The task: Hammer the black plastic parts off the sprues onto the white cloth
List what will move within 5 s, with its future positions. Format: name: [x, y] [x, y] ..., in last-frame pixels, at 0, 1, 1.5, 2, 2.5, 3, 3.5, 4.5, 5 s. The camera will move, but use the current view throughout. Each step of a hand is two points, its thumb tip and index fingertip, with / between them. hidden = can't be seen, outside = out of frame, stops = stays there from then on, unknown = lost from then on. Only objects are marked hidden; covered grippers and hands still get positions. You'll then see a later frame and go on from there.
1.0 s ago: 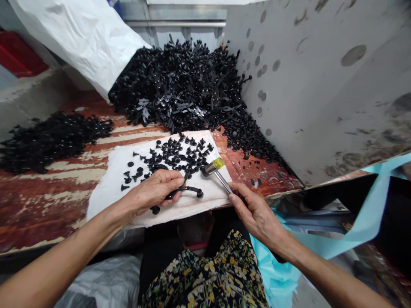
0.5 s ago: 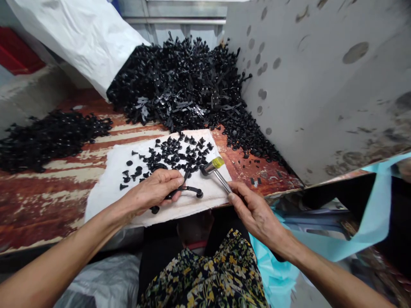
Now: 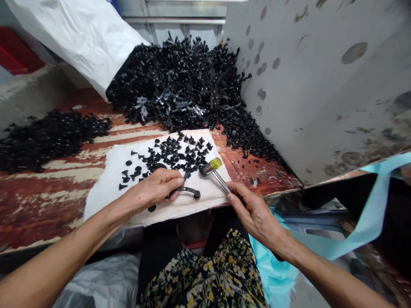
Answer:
small mallet with yellow and black head: [231, 195] [212, 177] [235, 177] [246, 176] [248, 173] [250, 176] [254, 178] [264, 183] [264, 184]
left hand: [185, 181]/[175, 194] [188, 182]/[175, 190] [187, 181]/[174, 191] [122, 95]/[121, 98] [196, 115]/[196, 116] [205, 128]/[210, 130] [199, 121]/[206, 117] [206, 159]/[207, 164] [209, 156]/[208, 163]
right hand: [229, 194]/[219, 189] [221, 189]/[198, 170] [231, 171]/[224, 155] [240, 168]/[236, 163] [244, 166]/[239, 161] [245, 167]/[239, 161] [250, 166]/[245, 170] [259, 167]/[261, 169] [259, 167]/[262, 170]

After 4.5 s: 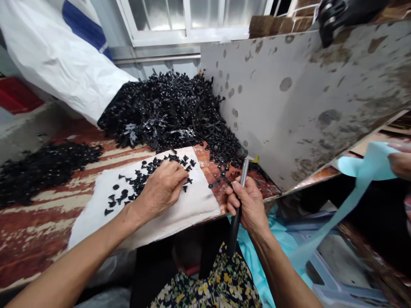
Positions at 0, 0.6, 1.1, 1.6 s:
left hand: [187, 177]/[189, 182] [192, 173]/[192, 180] [197, 258]/[199, 265] [199, 269]/[199, 267]

